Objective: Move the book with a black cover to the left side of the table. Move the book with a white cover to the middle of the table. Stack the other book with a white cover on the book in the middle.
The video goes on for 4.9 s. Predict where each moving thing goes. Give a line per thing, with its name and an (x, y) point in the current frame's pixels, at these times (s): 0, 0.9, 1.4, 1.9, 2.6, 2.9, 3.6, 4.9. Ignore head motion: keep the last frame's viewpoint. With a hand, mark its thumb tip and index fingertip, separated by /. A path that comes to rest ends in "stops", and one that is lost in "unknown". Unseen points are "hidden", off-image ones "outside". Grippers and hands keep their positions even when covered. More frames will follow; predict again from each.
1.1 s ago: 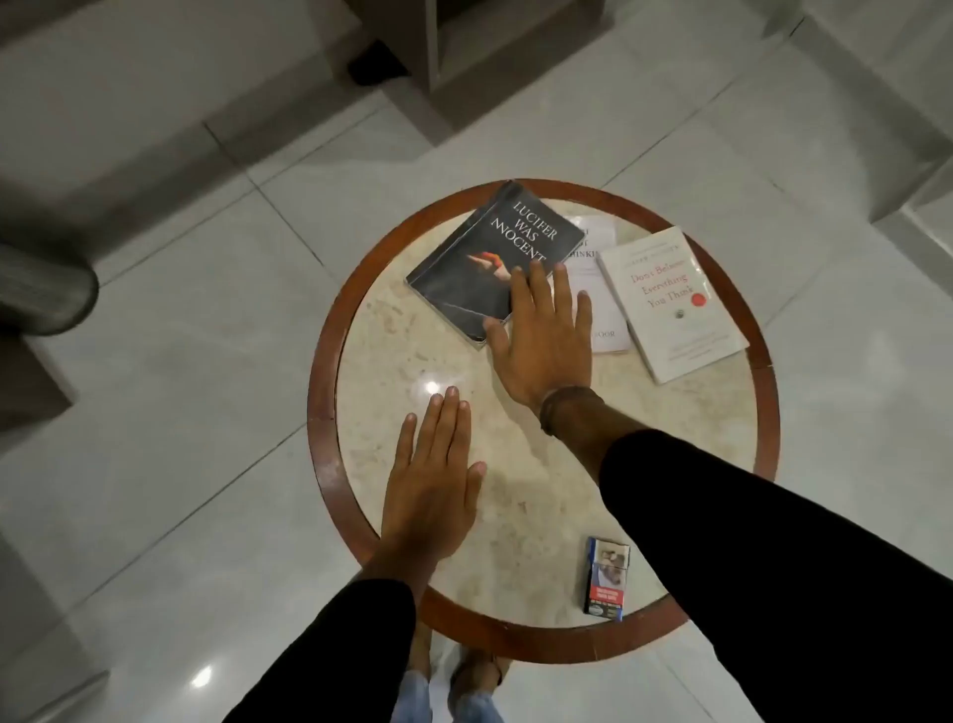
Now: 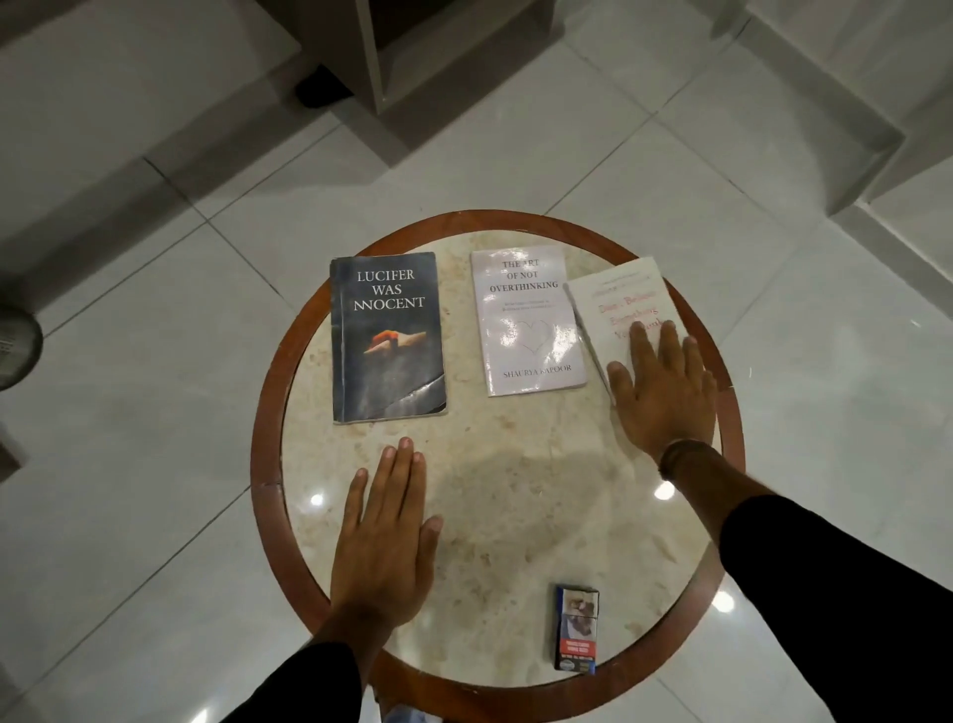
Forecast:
black book "Lucifer Was Innocent": (387, 335) (387, 335) (387, 335) hidden hidden hidden hidden (395, 238)
white book "The Art of Not Overthinking": (529, 319) (522, 316) (408, 316) (384, 333) (384, 333) (384, 333) hidden (386, 245)
white book "Don't Believe Everything You Think": (631, 326) (658, 342) (658, 342) (658, 342) (658, 352) (637, 337) (373, 333) (389, 324)
left hand: (435, 512)/(414, 454) (434, 510)/(414, 452) (433, 511)/(414, 455) (432, 513)/(414, 457) (428, 514)/(409, 454) (428, 512)/(409, 454) (432, 510)/(413, 453) (360, 354)/(323, 315)
right hand: (619, 365)/(649, 333) (517, 335)/(556, 336) (447, 340)/(452, 328) (497, 329)/(530, 324) (637, 385)/(678, 350) (666, 367)/(670, 351) (407, 364)/(427, 349) (401, 336)/(439, 297)

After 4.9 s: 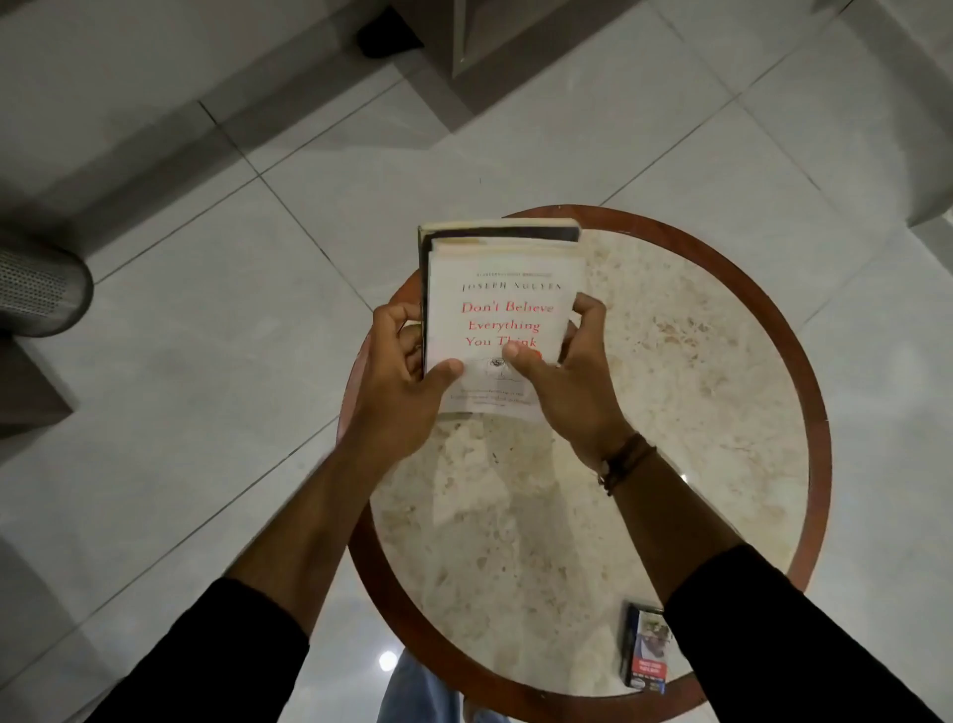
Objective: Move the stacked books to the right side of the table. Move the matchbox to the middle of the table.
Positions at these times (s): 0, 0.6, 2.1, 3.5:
black book "Lucifer Was Innocent": (499, 234) (500, 295) (743, 397) (743, 397)
white book "The Art of Not Overthinking": (503, 247) (495, 320) hidden hidden
white book "Don't Believe Everything You Think": (500, 334) (495, 350) (760, 459) (760, 459)
small red and blue matchbox: (648, 648) (648, 648) (648, 648) (514, 369)
left hand: (464, 361)/(427, 315) (443, 366)/(418, 319) (628, 503)/(599, 443) (464, 514)/(443, 457)
right hand: (509, 346)/(548, 306) (509, 363)/(524, 327) (758, 560)/(796, 554) (487, 379)/(527, 356)

